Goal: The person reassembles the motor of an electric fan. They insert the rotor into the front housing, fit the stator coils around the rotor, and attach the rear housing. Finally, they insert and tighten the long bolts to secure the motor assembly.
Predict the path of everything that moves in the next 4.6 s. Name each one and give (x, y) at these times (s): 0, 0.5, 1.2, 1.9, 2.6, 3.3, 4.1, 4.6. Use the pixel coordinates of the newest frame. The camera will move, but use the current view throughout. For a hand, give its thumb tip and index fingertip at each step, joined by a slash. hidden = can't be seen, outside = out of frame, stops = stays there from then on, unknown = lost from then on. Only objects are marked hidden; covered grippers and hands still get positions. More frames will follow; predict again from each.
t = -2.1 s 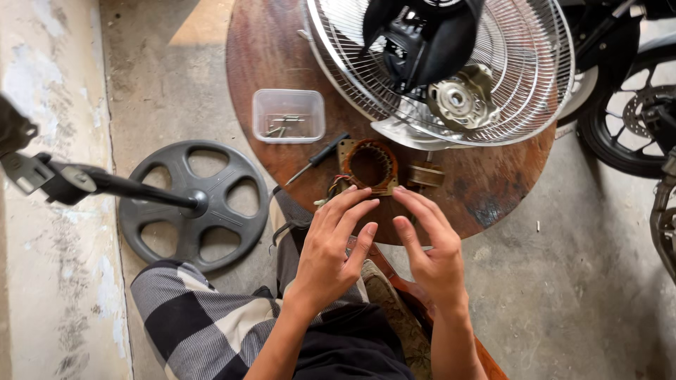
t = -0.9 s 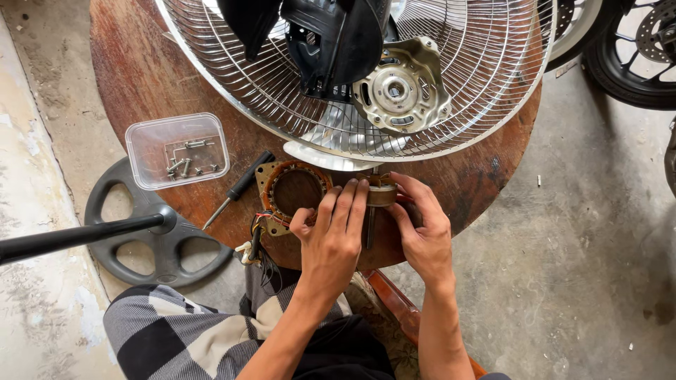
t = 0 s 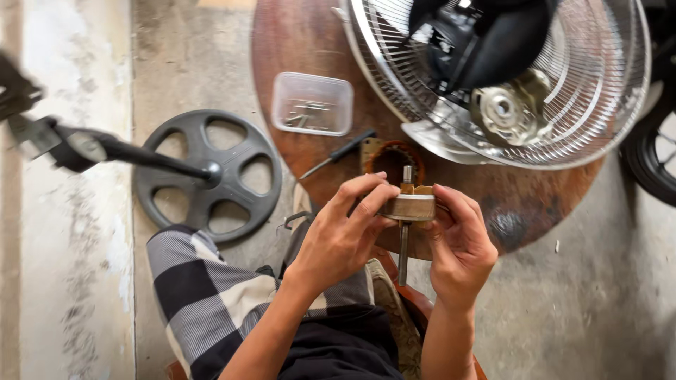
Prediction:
metal motor rotor with shaft: (408, 206) (226, 222) (93, 234) (131, 255) (110, 221) (54, 168) (50, 168) (64, 178)
dark gray front motor housing: (15, 87) (15, 87) (15, 87) (15, 87) (15, 87) (15, 87) outside (39, 97)
left hand: (388, 218)/(393, 187) (219, 237)/(198, 213) (87, 259)/(42, 247) (146, 293)/(77, 266) (142, 252)/(30, 222) (101, 203)/outside (70, 214)/outside (10, 133)/outside
right hand: (428, 216)/(442, 189) (260, 224)/(258, 187) (177, 265)/(171, 251) (175, 235)/(160, 218) (136, 233)/(125, 188) (80, 178)/(65, 130) (75, 177)/(61, 129) (100, 185)/(62, 144)

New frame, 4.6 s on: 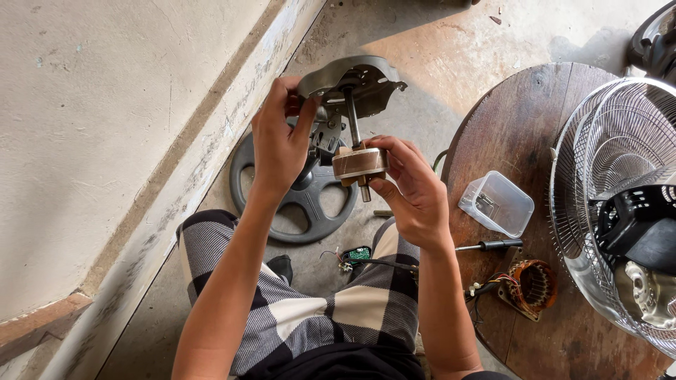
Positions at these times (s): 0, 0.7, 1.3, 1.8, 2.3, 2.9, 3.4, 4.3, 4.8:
metal motor rotor with shaft: (359, 165) (350, 194) (383, 186) (355, 224) (343, 248) (354, 257) (354, 223) (374, 166) (371, 158)
left hand: (316, 97)/(311, 89) (319, 84)/(309, 86) (311, 112)/(280, 90) (370, 261)/(360, 202) (359, 274)/(326, 222) (368, 284)/(336, 230) (364, 234)/(337, 201) (335, 128)/(290, 92) (315, 117)/(314, 107)
right hand: (370, 182)/(375, 141) (363, 209)/(367, 170) (411, 184)/(398, 165) (378, 206)/(363, 203) (377, 248)/(364, 226) (395, 274)/(387, 254) (356, 265)/(352, 244) (394, 192)/(376, 206) (395, 180)/(378, 196)

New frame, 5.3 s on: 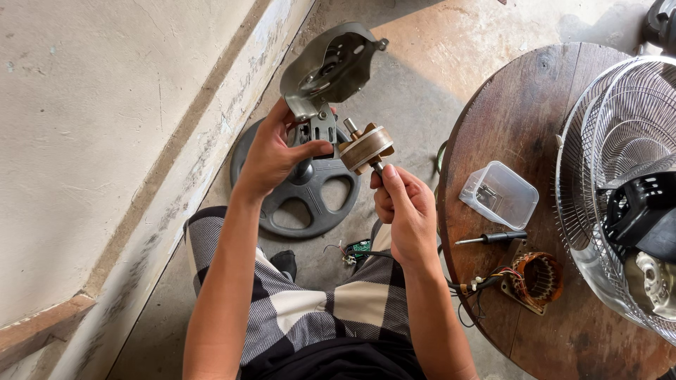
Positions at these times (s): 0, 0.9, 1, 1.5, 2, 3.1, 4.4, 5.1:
metal motor rotor with shaft: (365, 149) (358, 135) (357, 129) (339, 109) (336, 100) (331, 91) (326, 88) (330, 94)
left hand: (334, 151)/(322, 100) (298, 98)/(297, 57) (300, 91)/(303, 58) (304, 90)/(313, 63) (305, 86)/(314, 61) (296, 78)/(319, 55) (297, 75)/(311, 54) (333, 145)/(272, 58)
right hand: (392, 169)/(373, 185) (385, 162)/(364, 174) (384, 158)/(362, 171) (368, 140)/(347, 155) (366, 135)/(343, 151) (360, 114)/(341, 139) (353, 138)/(322, 153) (366, 98)/(381, 55)

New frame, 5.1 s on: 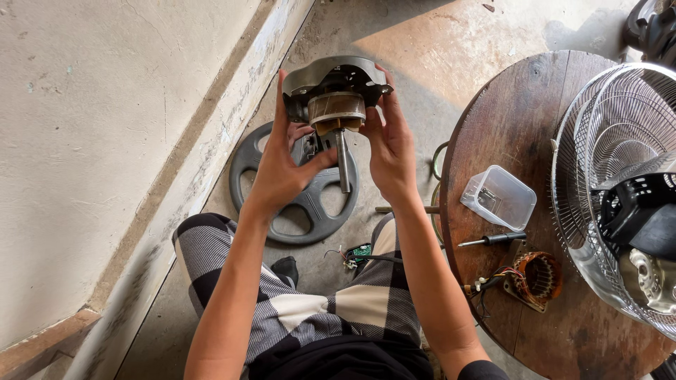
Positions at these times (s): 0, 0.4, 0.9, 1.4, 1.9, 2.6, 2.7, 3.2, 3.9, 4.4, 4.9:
stator with copper coils and wires: (534, 279) (534, 279) (534, 279) (534, 279) (534, 279) (534, 279) (534, 279) (535, 291) (519, 291) stops
dark gray front motor housing: (334, 80) (339, 77) (335, 80) (322, 70) stops
left hand: (340, 158)/(279, 75) (344, 160)/(287, 68) (344, 163)/(291, 77) (329, 172)/(265, 103) (379, 232)/(354, 190) (502, 308)/(507, 271) (510, 308)/(516, 273) (542, 300)/(536, 269) (519, 301)/(513, 252) (513, 306)/(510, 259) (509, 299)/(511, 256)
right hand: (370, 111)/(384, 69) (376, 104)/(386, 72) (371, 99)/(368, 74) (380, 117)/(392, 78) (409, 233)/(445, 187) (540, 325)/(565, 306) (556, 333)/(578, 317) (545, 319)/(545, 308) (528, 315)/(533, 297) (526, 318)/(537, 301) (520, 314)/(535, 301)

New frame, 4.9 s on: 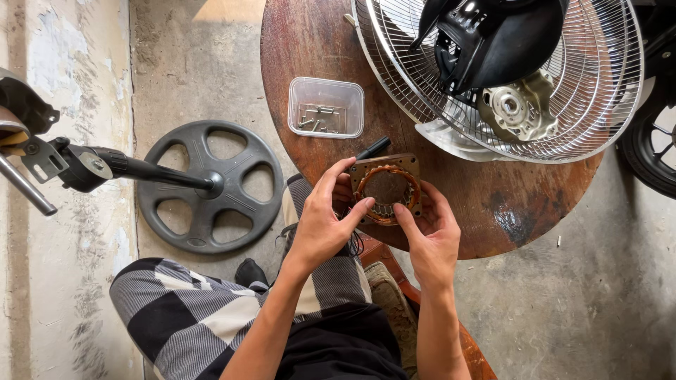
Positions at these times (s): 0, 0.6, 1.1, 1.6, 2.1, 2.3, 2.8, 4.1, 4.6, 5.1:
stator with copper coils and wires: (386, 190) (390, 195) (407, 201) (371, 213) (292, 238) (259, 248) (156, 252) (66, 160) (48, 150) (52, 140)
left hand: (371, 202)/(352, 158) (371, 203)/(357, 166) (340, 189)/(333, 169) (349, 234)/(336, 185) (284, 247)/(264, 206) (241, 255)/(211, 220) (105, 293)/(71, 254) (15, 218)/outside (11, 203)/outside (46, 189)/outside
right hand: (399, 208)/(418, 182) (410, 207)/(423, 185) (430, 211)/(441, 189) (398, 219)/(408, 190) (314, 245)/(314, 206) (271, 259)/(269, 215) (185, 266)/(169, 200) (103, 174)/(85, 113) (93, 160)/(58, 99) (90, 154)/(65, 92)

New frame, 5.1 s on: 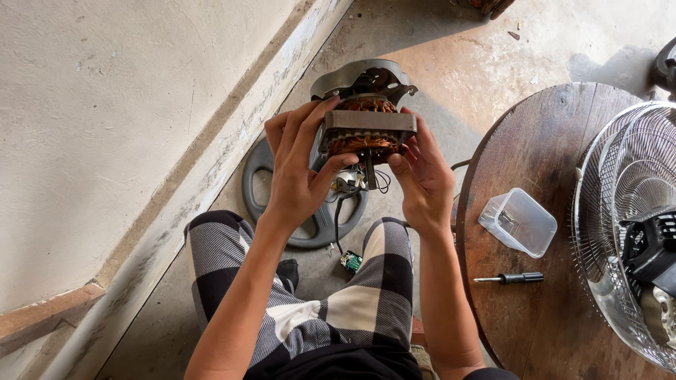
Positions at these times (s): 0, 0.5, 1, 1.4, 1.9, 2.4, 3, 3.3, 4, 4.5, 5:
metal motor rotor with shaft: (364, 121) (364, 120) (364, 120) (364, 118) (362, 113) (364, 110) (366, 109) (363, 110) (365, 105) (363, 109) (364, 111)
stator with copper coils and wires: (368, 127) (366, 122) (364, 123) (365, 119) (361, 112) (365, 109) (366, 108) (364, 108) (367, 103) (365, 108) (368, 110)
left hand: (360, 164)/(332, 102) (358, 160)/(333, 102) (359, 161)/(327, 103) (359, 167)/(325, 63) (358, 155)/(331, 70) (361, 148)/(343, 71) (360, 160)/(340, 70) (336, 159)/(335, 70) (328, 134)/(335, 72) (327, 142)/(330, 72) (349, 132)/(346, 78)
right hand: (391, 159)/(414, 114) (390, 154)/(407, 106) (389, 153)/(412, 78) (391, 150)/(409, 80) (388, 149)/(409, 83) (395, 145)/(411, 83) (394, 136)/(415, 86) (391, 137)/(413, 80) (369, 149)/(412, 78) (372, 147)/(409, 80) (392, 150)/(414, 87)

